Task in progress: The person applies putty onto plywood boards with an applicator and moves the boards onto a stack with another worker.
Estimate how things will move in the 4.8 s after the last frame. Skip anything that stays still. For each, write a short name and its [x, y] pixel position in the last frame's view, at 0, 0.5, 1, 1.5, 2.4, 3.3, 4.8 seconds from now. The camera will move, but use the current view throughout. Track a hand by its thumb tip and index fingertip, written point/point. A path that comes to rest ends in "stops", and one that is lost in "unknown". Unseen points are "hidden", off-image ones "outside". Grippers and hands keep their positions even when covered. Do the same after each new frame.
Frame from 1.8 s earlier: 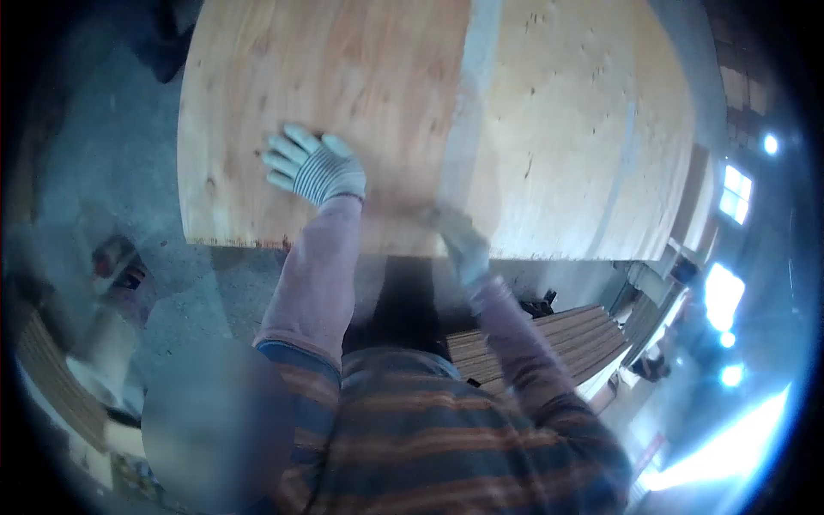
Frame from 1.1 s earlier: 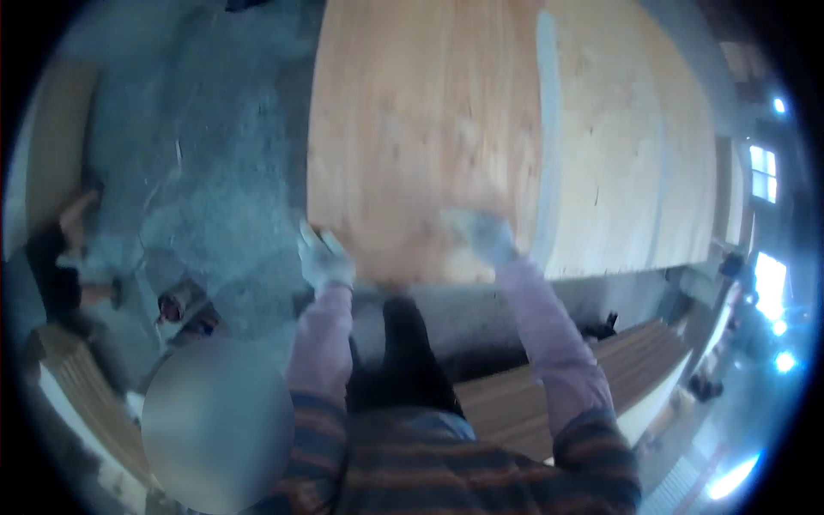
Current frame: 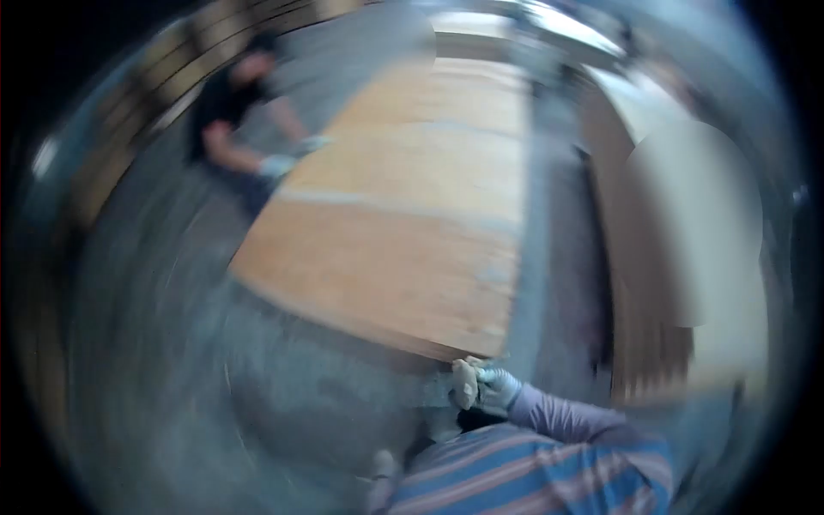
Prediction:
putty scraper with a lump of putty: [466, 381] [606, 509] outside hidden hidden hidden hidden
large plywood board: [412, 193] [412, 193] [412, 193] [412, 193] [412, 193] [473, 155] [504, 151]
left hand: [388, 441]/[388, 440] [375, 400]/[371, 399] [546, 457]/[540, 456] [467, 349]/[473, 360] [495, 323]/[501, 332] [472, 352]/[469, 349] [482, 420]/[477, 425]
right hand: [480, 373]/[460, 363] [615, 511]/[611, 512] outside outside [632, 396]/[627, 395] [580, 313]/[577, 318] [581, 292]/[573, 300]

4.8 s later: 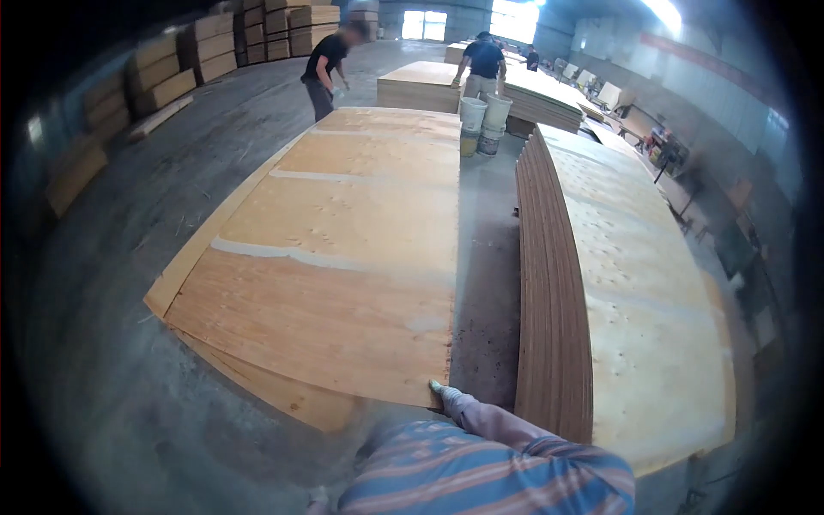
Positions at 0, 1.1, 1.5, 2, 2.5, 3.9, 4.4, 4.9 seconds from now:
large plywood board: [354, 225] [342, 237] [356, 228] [423, 230] [369, 163] [605, 345] [601, 341] [581, 323]
left hand: [326, 484]/[324, 488] [291, 402]/[300, 402] [271, 358]/[279, 358] [295, 326]/[303, 331] [401, 322]/[398, 322] [529, 431]/[517, 434] [533, 432]/[504, 418] [520, 474]/[543, 468]
right hand: [431, 381]/[426, 387] [448, 375]/[448, 381] [501, 348]/[496, 353] [570, 392]/[555, 404] [466, 435]/[454, 440] [463, 504]/[454, 491] outside/[414, 507] outside

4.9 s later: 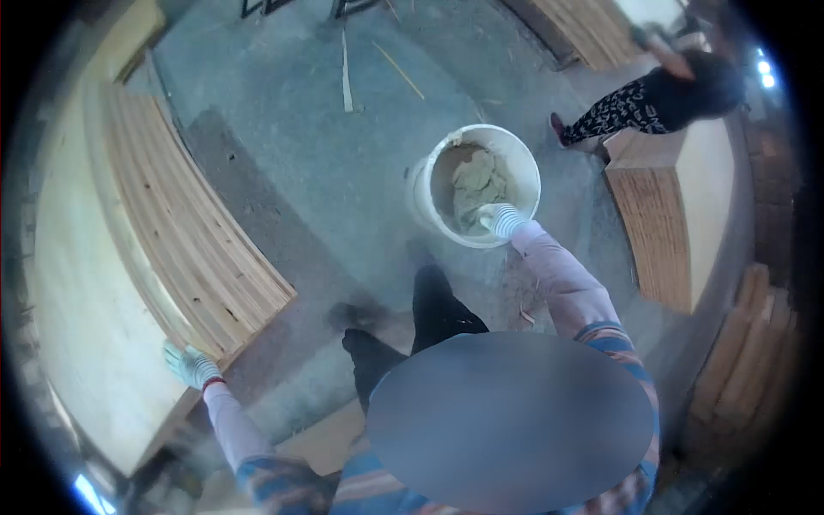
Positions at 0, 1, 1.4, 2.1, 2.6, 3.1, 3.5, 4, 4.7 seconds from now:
putty scraper with a lump of putty: [476, 216] [457, 206] [131, 311] [74, 283] [149, 425] [83, 413] [70, 346] [135, 453] [72, 402]
left hand: [188, 347]/[163, 342] [185, 345]/[164, 334] [166, 379]/[154, 368] [136, 405]/[129, 405] [134, 404]/[128, 401] [126, 440]/[122, 441] [127, 443]/[121, 444] [126, 444]/[122, 443] [120, 461]/[117, 462]
right hand: [484, 219]/[482, 215] [433, 185]/[434, 182] [125, 320]/[118, 299] [67, 280]/[69, 279] [150, 427]/[145, 422] [80, 414]/[78, 407] [67, 348]/[66, 342] [137, 456]/[133, 453] [69, 401]/[69, 400]

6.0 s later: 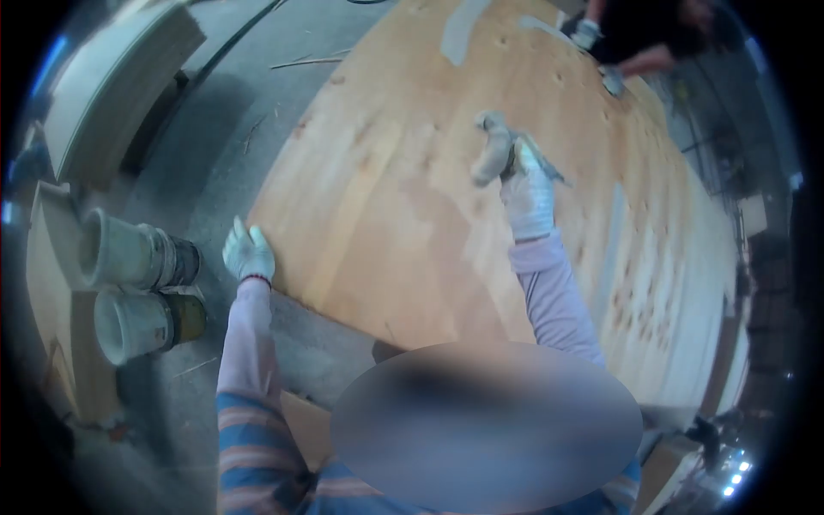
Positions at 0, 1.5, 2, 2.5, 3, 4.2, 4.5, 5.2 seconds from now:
putty scraper with a lump of putty: [502, 151] [294, 247] [196, 431] [195, 464] [248, 477] outside outside [378, 511]
left hand: [255, 226]/[240, 218] [261, 236]/[264, 235] [244, 262]/[260, 237] [274, 470]/[283, 476] [336, 466]/[345, 473] outside outside outside
right hand: [525, 142]/[512, 131] [285, 246]/[289, 232] [192, 435]/[206, 425] [190, 467]/[196, 469] [244, 471]/[247, 478] outside outside [376, 509]/[373, 513]

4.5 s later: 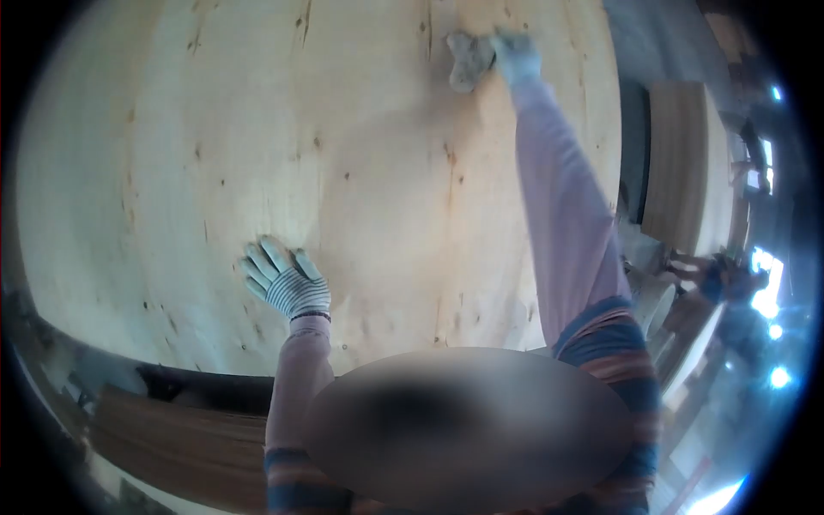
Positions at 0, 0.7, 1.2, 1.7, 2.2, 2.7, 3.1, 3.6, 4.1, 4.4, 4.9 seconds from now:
putty scraper with a lump of putty: [472, 58] [403, 381] [325, 353] [250, 374] [228, 392] [153, 87] [132, 313] [108, 373] [94, 359] [90, 361] [101, 360]
left hand: [299, 249]/[263, 236] [290, 288]/[263, 264] [196, 330]/[176, 322] [163, 334]/[149, 317] [137, 316]/[120, 301] [98, 268]/[84, 257] [98, 273]/[85, 263] [76, 321]/[67, 311] [74, 320]/[65, 311] [67, 317]/[60, 304] [60, 310]/[53, 300]
right hand: [480, 47]/[483, 40] [410, 391]/[410, 380] [323, 360]/[318, 353] [253, 379]/[254, 362] [228, 388]/[230, 375] [148, 83]/[160, 71] [138, 322]/[131, 314] [105, 372]/[106, 358] [97, 364]/[92, 354] [91, 362]/[88, 353] [102, 362]/[100, 355]

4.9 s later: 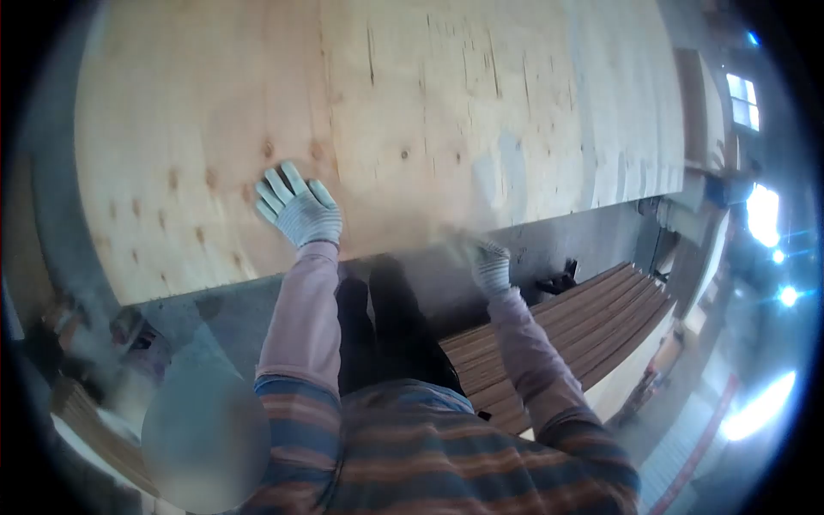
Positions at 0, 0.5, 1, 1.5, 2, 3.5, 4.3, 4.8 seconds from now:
putty scraper with a lump of putty: [457, 242] [389, 168] outside [306, 137] [249, 276] [77, 186] [127, 419] [96, 286]
left hand: [313, 182]/[286, 164] [314, 181]/[285, 162] [220, 114]/[193, 104] [217, 113]/[191, 104] [132, 256]/[117, 252] [98, 230]/[104, 227] [81, 282]/[82, 275] [92, 307]/[97, 304]
right hand: [467, 240]/[465, 229] [403, 178]/[393, 164] outside [307, 149]/[290, 134] [247, 270]/[250, 255] [77, 189]/[77, 185] [131, 425]/[133, 411] [98, 291]/[102, 280]

